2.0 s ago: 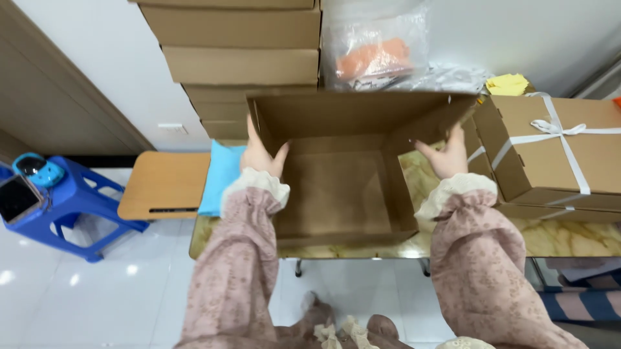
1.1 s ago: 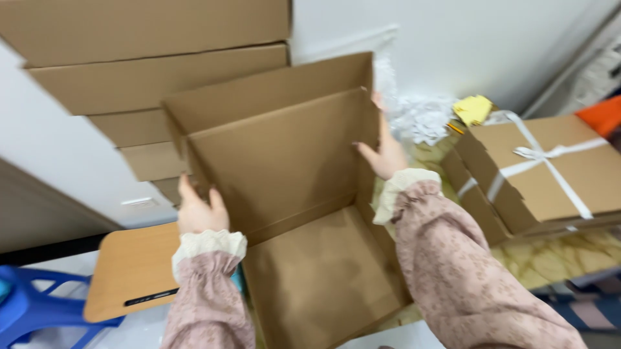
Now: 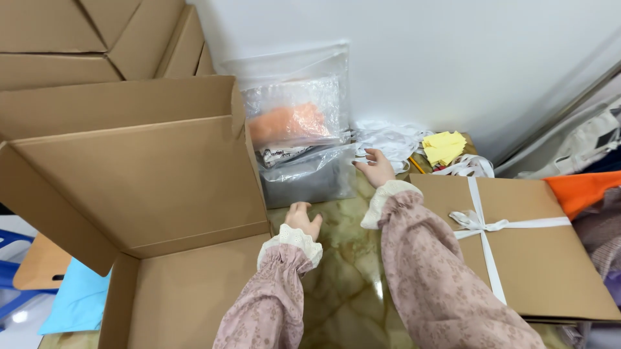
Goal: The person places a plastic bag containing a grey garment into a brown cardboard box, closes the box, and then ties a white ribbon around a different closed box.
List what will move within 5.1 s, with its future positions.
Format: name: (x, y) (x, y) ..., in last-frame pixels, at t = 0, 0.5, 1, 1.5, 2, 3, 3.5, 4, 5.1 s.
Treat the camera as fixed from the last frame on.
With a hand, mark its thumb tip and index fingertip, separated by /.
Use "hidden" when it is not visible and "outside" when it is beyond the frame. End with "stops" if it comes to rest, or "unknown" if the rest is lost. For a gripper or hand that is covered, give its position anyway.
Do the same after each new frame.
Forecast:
clear plastic bag with grey garment: (306, 179) (303, 180) (305, 179) (302, 180) (305, 184) (340, 174) (379, 192) (386, 255) outside
left hand: (320, 218)/(309, 209) (314, 214)/(301, 202) (318, 212)/(308, 203) (315, 211)/(307, 204) (311, 210)/(304, 202) (306, 199)/(280, 202) (323, 193)/(307, 186) (314, 229)/(318, 244) (110, 326)/(117, 333)
right hand: (353, 165)/(366, 151) (336, 164)/(353, 153) (337, 169)/(344, 162) (332, 168)/(338, 164) (340, 177)/(343, 174) (373, 161)/(382, 163) (428, 172)/(440, 173) (456, 224)/(448, 211) (227, 295)/(238, 293)

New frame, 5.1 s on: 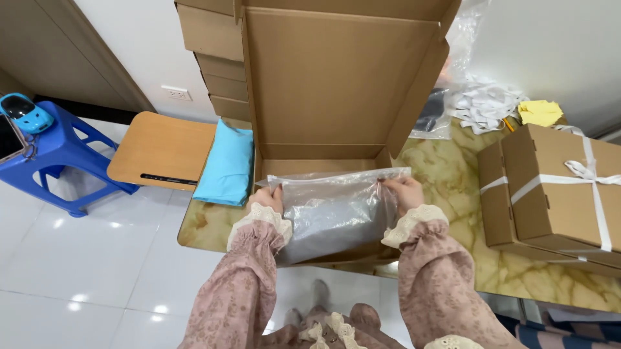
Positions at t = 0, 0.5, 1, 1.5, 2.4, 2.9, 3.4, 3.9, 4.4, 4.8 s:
brown cardboard mailer box: (330, 145) (330, 145) (330, 145) (330, 145) (341, 118) (343, 150) (339, 176) (329, 174) (328, 176) (342, 176)
clear plastic bag with grey garment: (330, 215) (330, 189) (323, 187) (327, 126) (327, 126) (327, 126) hidden hidden hidden hidden
left hand: (280, 188)/(278, 198) (286, 180)/(268, 175) (310, 195)/(295, 180) (271, 94)/(232, 66) (263, 89)/(265, 91) (273, 144)/(246, 96) (241, 217)/(265, 191) (252, 241)/(255, 201) (281, 211)/(254, 189) (270, 184)/(256, 167)
right hand: (381, 181)/(389, 182) (367, 176)/(380, 163) (338, 189)/(343, 175) (408, 95)/(448, 76) (435, 101)/(429, 106) (429, 152)/(445, 142) (442, 215)/(438, 176) (413, 239)/(426, 199) (379, 208)/(406, 191) (440, 185)/(441, 176)

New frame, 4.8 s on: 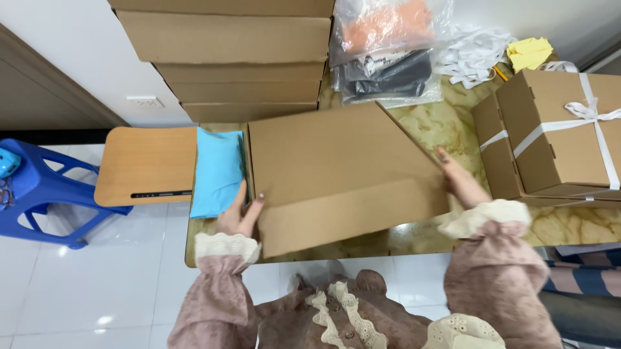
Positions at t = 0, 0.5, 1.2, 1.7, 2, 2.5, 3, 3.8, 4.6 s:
brown cardboard mailer box: (340, 174) (348, 137) (345, 119) (345, 113) (345, 112) (345, 112) (343, 114) (339, 120) (345, 127)
left hand: (266, 199)/(247, 181) (249, 145)/(237, 121) (228, 99)/(223, 134) (229, 90)/(225, 125) (230, 89)/(227, 121) (237, 94)/(230, 83) (235, 99)/(246, 94) (289, 96)/(267, 70) (273, 103)/(258, 100)
right hand: (444, 162)/(442, 150) (463, 129)/(468, 121) (464, 72)/(478, 106) (466, 62)/(482, 95) (462, 59)/(478, 93) (453, 69)/(453, 80) (466, 68)/(441, 70) (359, 90)/(364, 62) (406, 83)/(418, 81)

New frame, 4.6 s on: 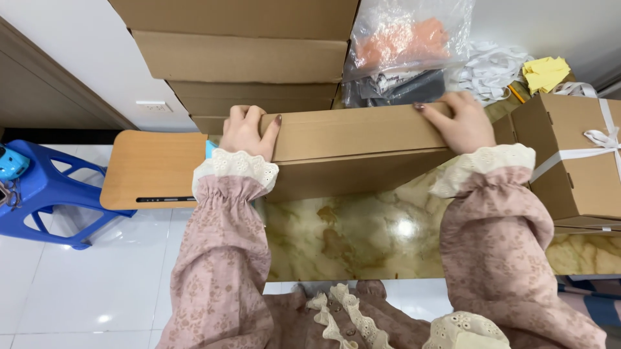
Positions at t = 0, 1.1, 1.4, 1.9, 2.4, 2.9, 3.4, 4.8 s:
brown cardboard mailer box: (354, 150) (341, 202) (336, 203) (326, 187) stops
loose white ribbon: (490, 72) (490, 72) (490, 72) (490, 72) (490, 72) (490, 72) (490, 72) (497, 58)
left hand: (282, 125)/(266, 121) (276, 230)/(256, 214) (306, 242)/(276, 215) (323, 209)/(305, 182) (320, 213)/(300, 186) (398, 192)/(382, 165) (458, 171)/(444, 153) (444, 155)/(427, 134)
right hand: (420, 110)/(432, 107) (414, 229)/(440, 196) (392, 228)/(408, 207) (358, 196)/(372, 173) (394, 208)/(412, 190) (432, 193)/(435, 180) (488, 115)/(486, 111) (499, 59)/(500, 64)

